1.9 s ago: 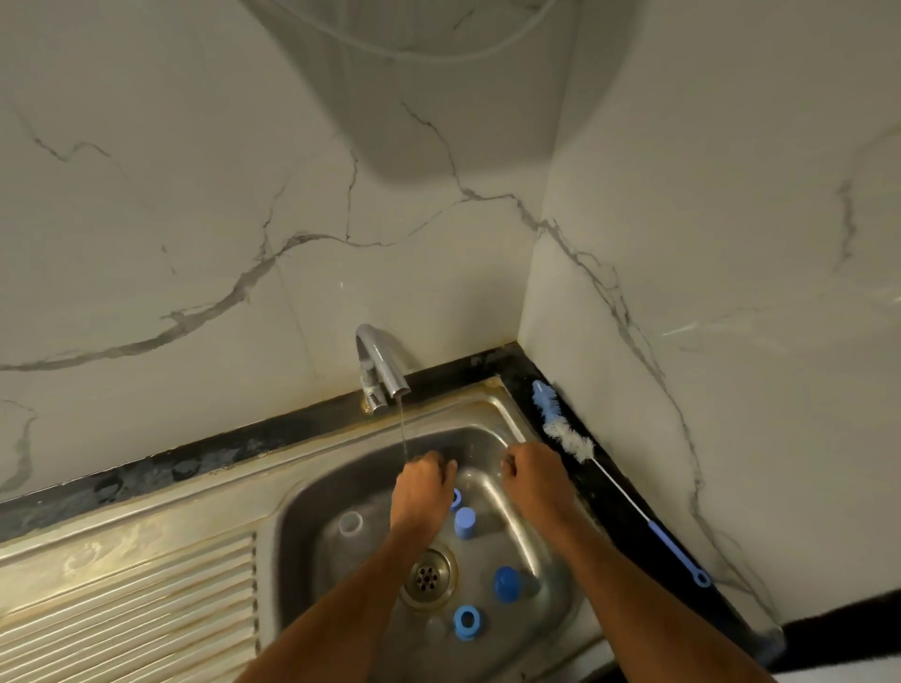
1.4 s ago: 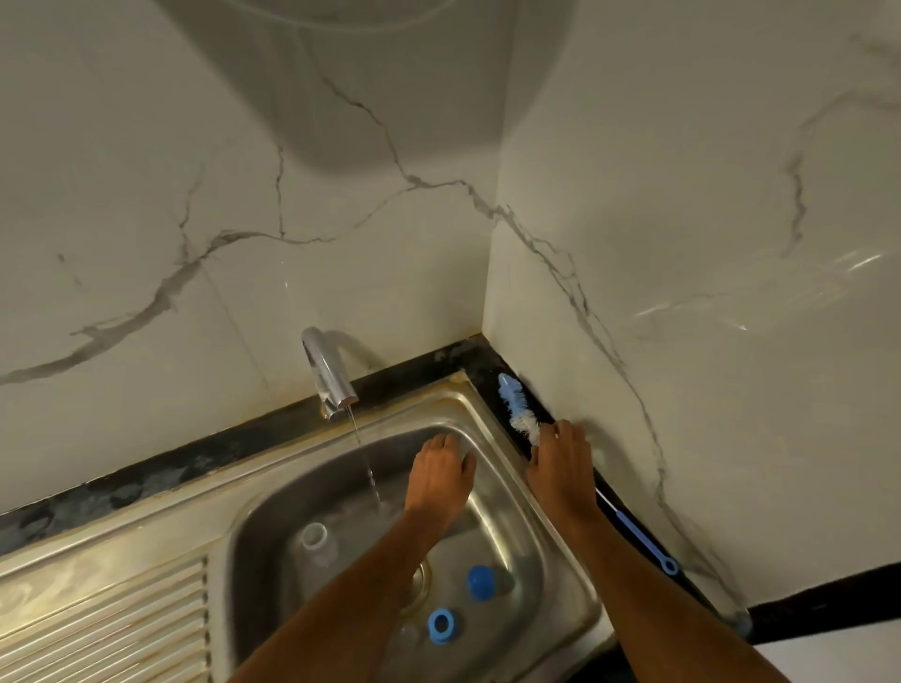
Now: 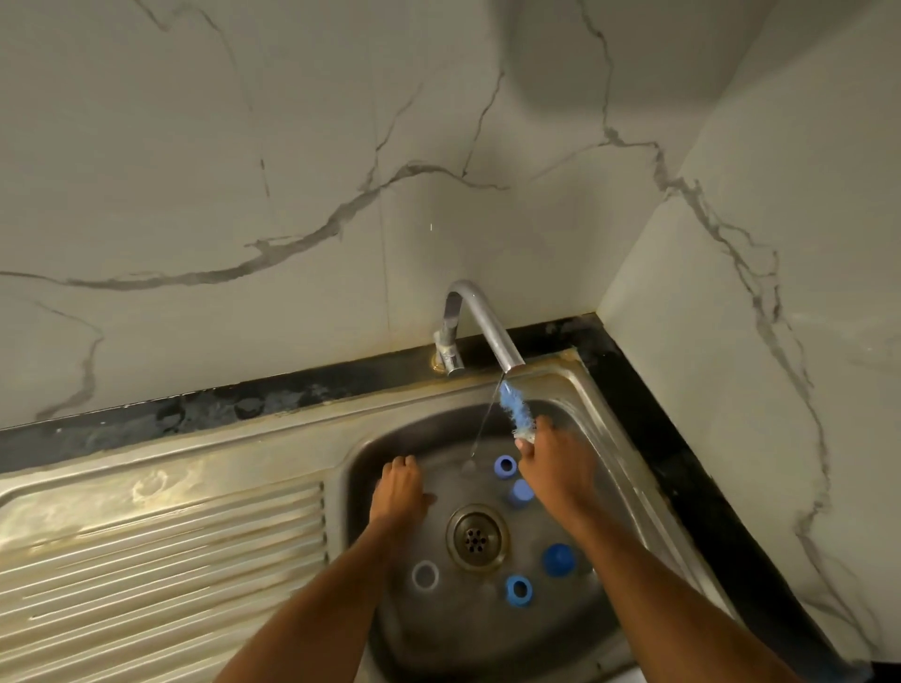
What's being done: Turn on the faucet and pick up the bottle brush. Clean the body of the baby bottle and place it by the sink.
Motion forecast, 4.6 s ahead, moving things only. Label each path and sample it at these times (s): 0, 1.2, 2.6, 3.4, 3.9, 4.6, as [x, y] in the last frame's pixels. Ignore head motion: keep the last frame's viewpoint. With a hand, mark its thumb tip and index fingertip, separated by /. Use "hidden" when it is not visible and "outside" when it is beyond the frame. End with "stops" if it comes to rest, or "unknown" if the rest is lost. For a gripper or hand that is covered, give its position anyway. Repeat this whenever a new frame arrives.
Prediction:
blue and white bottle brush: [525, 434] [569, 459] [557, 470] [517, 454] [522, 465] [490, 466]
clear plastic baby bottle body: hidden [479, 445] [449, 444] [464, 425] [448, 410] [451, 418]
left hand: [433, 493]/[413, 463] [494, 439]/[478, 417] [434, 424]/[425, 435] [460, 395]/[456, 393] [446, 372]/[448, 373] [450, 363]/[450, 386]
right hand: [520, 441]/[534, 436] [559, 463]/[569, 457] [550, 475]/[562, 495] [509, 455]/[505, 467] [522, 463]/[506, 478] [488, 464]/[496, 491]

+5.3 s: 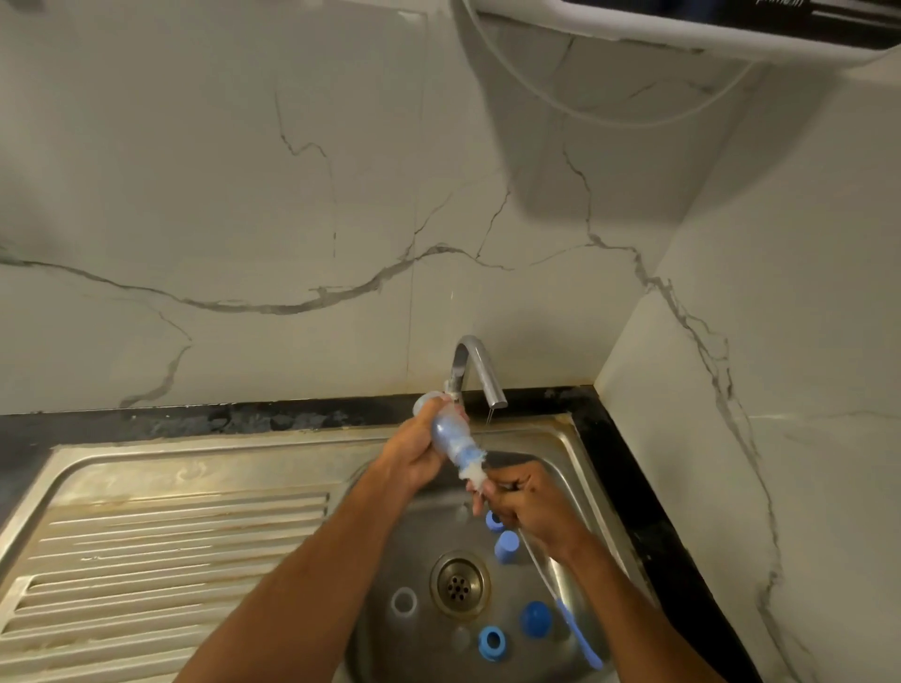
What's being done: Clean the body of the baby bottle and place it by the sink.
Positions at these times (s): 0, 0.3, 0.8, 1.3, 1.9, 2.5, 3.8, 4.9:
left hand: [455, 399]/[457, 408] [460, 406]/[459, 426] [452, 402]/[449, 411] [461, 398]/[456, 410] [468, 408]/[463, 412] [461, 418]/[444, 429] [452, 409]/[448, 415] [467, 411]/[467, 417]

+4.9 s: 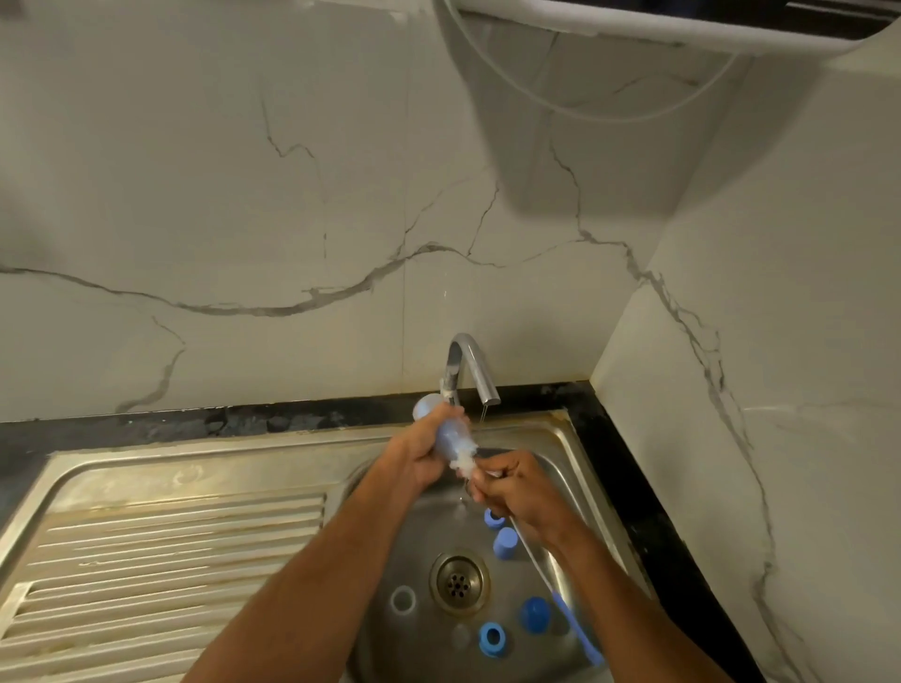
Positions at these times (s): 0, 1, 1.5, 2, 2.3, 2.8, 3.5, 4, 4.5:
blue and white bottle brush: [469, 468] [469, 464] [486, 478] [466, 441] [456, 435] [453, 453] [448, 455] [457, 451] [451, 467]
clear plastic baby bottle body: [445, 428] [441, 423] [408, 429] [425, 442] [419, 440] [411, 433] [406, 434] [423, 430] [415, 433]
left hand: [459, 409]/[460, 416] [451, 404]/[452, 409] [421, 396]/[407, 423] [443, 433]/[411, 435] [435, 428]/[411, 426] [429, 418]/[409, 427] [426, 417]/[417, 421] stops
right hand: [472, 475]/[462, 487] [477, 470]/[469, 485] [497, 471]/[499, 504] [458, 454]/[464, 471] [454, 445]/[459, 463] [450, 463]/[457, 482] [443, 459]/[450, 479] [453, 455]/[460, 474] [445, 479]/[443, 507]

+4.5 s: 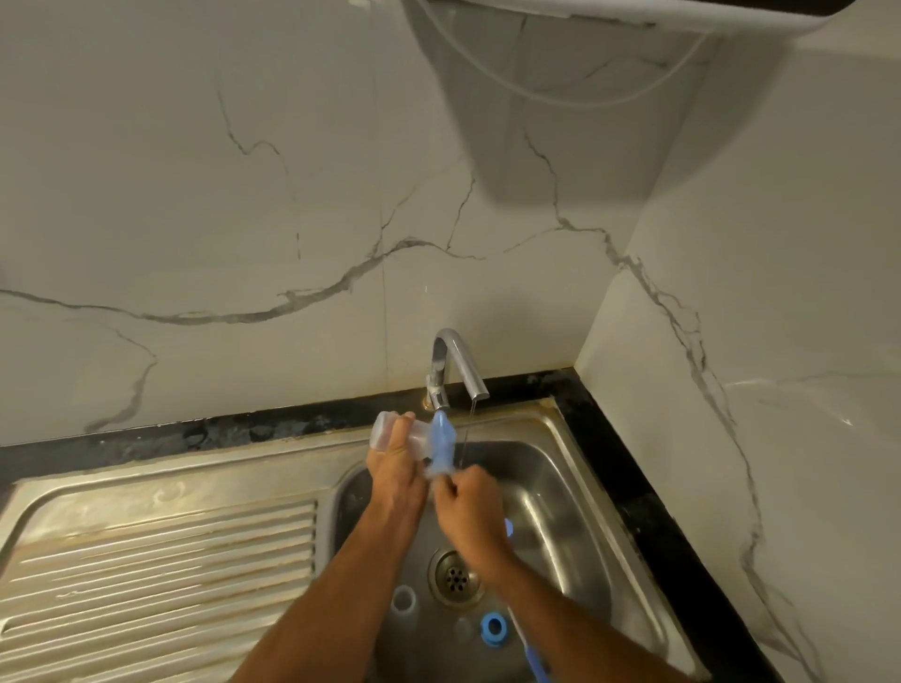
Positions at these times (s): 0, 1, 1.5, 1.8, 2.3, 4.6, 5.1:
blue and white bottle brush: [442, 468] [451, 442] [462, 480] [476, 459] [470, 484] [466, 498] [474, 487]
clear plastic baby bottle body: [403, 435] [417, 439] [409, 435] [418, 449] [427, 471] hidden [440, 462]
left hand: [414, 419]/[409, 422] [420, 423]/[418, 427] [378, 392]/[402, 414] [382, 402]/[431, 429] [432, 430]/[446, 450] unknown
right hand: [437, 480]/[437, 508] [451, 453]/[445, 477] [466, 484]/[466, 513] [490, 472]/[491, 481] [476, 493]/[477, 506] [471, 491]/[476, 516] [479, 484]/[484, 508]

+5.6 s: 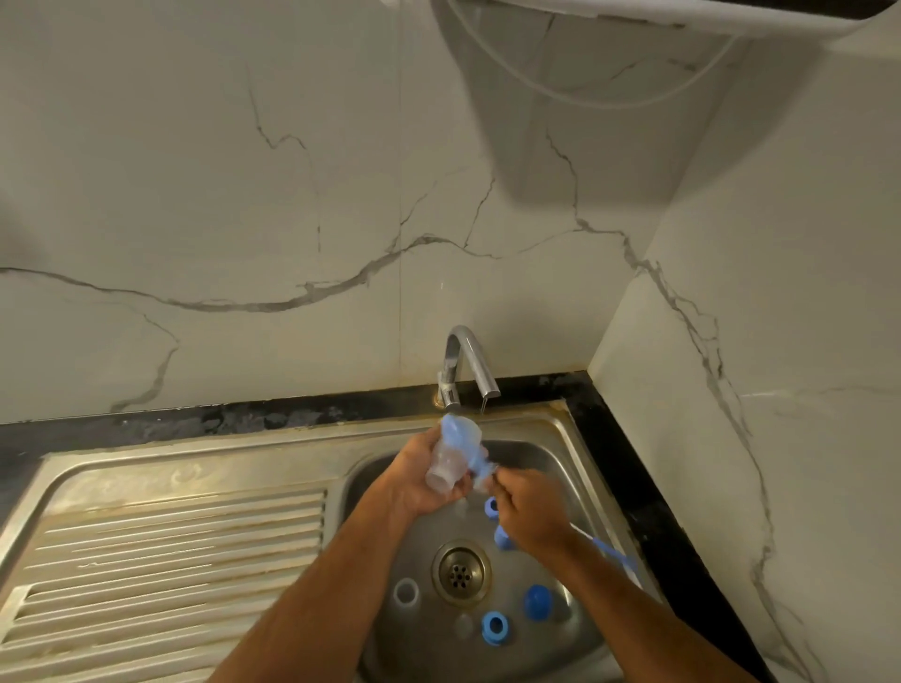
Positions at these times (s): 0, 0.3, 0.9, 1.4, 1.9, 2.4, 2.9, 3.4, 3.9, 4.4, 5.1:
blue and white bottle brush: [484, 476] [499, 458] [491, 474] [492, 478] [528, 461] [552, 468] [553, 466] [552, 467] stops
clear plastic baby bottle body: [453, 455] [449, 455] [442, 443] [441, 440] [461, 427] [474, 430] [475, 431] [478, 424] [461, 427] [470, 442] [475, 433]
left hand: [446, 422]/[468, 445] [456, 438]/[453, 428] [459, 465]/[440, 427] [463, 463]/[441, 423] [479, 448]/[465, 410] [489, 449]/[474, 414] [496, 408]/[478, 409] [469, 395]/[475, 404] [452, 409]/[447, 420] [467, 438]/[465, 432] [488, 455]/[466, 417]
right hand: [490, 475]/[489, 497] [505, 455]/[503, 481] [493, 474]/[496, 496] [493, 479]/[498, 499] [531, 457]/[532, 487] [555, 464]/[554, 496] [555, 463]/[551, 490] [554, 464]/[550, 489] [548, 469]/[547, 498] stops

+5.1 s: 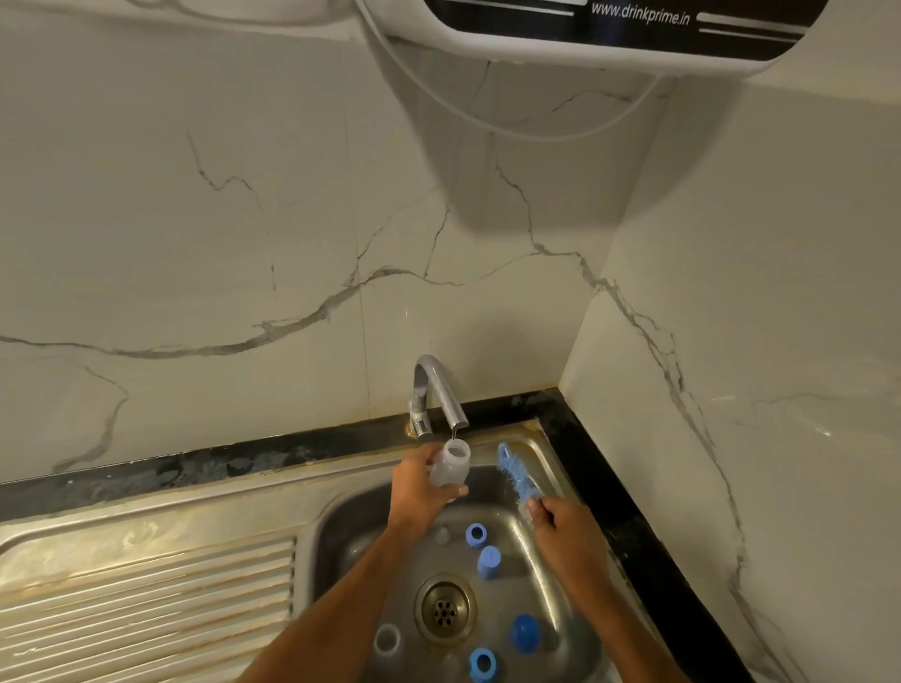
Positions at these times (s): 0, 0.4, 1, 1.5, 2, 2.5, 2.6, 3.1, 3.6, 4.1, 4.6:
blue and white bottle brush: [529, 501] [532, 505] [532, 501] [531, 505] [530, 507] [529, 503] [528, 510] [530, 517] [468, 550] [284, 595] [211, 616]
clear plastic baby bottle body: [450, 465] [449, 464] [451, 464] [447, 458] [453, 465] [451, 452] [451, 456] [444, 465] [382, 510] [159, 568] [67, 616]
left hand: [464, 487]/[440, 449] [467, 485]/[441, 451] [467, 486]/[449, 455] [466, 478]/[446, 449] [469, 482]/[454, 453] [468, 474]/[449, 447] [472, 478]/[453, 451] [470, 483]/[434, 454] [408, 520]/[372, 481] [188, 591]/[153, 534] [94, 640]/[58, 581]
right hand: [531, 501]/[531, 533] [533, 505]/[532, 535] [534, 503]/[536, 537] [531, 503]/[534, 537] [533, 505]/[535, 540] [530, 505]/[534, 538] [530, 509]/[534, 541] [529, 519]/[534, 553] [470, 546]/[478, 582] [287, 592]/[294, 621] [212, 609]/[219, 638]

